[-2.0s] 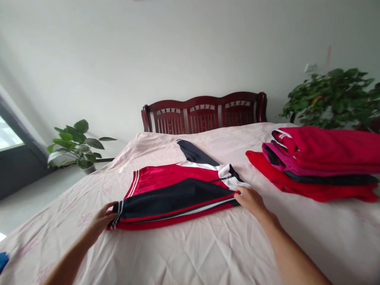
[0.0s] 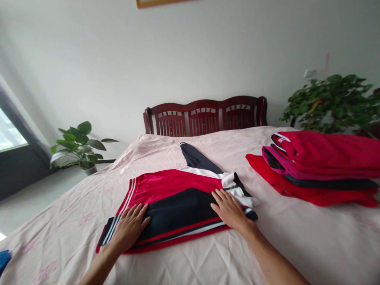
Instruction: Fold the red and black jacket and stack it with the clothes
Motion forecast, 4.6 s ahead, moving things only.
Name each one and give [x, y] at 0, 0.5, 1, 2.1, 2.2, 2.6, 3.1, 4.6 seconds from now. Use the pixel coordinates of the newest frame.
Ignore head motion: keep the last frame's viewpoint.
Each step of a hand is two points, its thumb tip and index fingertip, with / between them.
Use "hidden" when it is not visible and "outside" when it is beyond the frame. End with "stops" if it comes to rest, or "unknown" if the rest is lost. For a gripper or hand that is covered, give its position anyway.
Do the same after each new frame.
right hand: [213, 204]/[212, 193] [218, 199]/[219, 190] stops

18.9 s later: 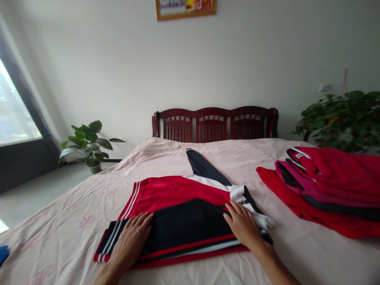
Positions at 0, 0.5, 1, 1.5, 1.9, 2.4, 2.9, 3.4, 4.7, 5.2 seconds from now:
left hand: [149, 226]/[154, 214] [149, 226]/[154, 214] [149, 226]/[154, 214] [149, 226]/[154, 213] [149, 226]/[154, 213] [149, 226]/[154, 214] [149, 226]/[154, 214] [149, 226]/[154, 214] [151, 225]/[155, 213] [136, 228]/[140, 216]

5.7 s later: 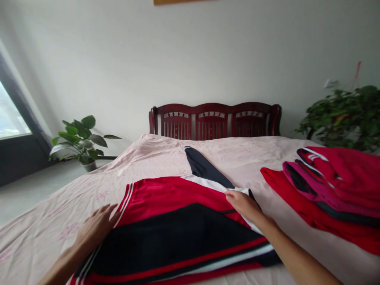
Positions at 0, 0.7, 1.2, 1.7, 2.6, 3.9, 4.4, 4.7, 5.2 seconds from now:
red, black and white jacket: [181, 222] [184, 219] [185, 218] [187, 224] [187, 226] [185, 234] stops
left hand: [120, 208]/[120, 201] [152, 185]/[151, 178] [138, 196]/[139, 196] [160, 205]/[162, 202] [168, 186]/[168, 180] [137, 206]/[136, 208] [126, 199]/[130, 199] unknown
right hand: [228, 196]/[224, 194] [215, 177]/[220, 176] [226, 177]/[221, 176] [221, 189]/[224, 189] [229, 228]/[212, 225] [224, 230]/[208, 221] [227, 222]/[212, 217] [236, 213]/[224, 213] [235, 199]/[226, 200]

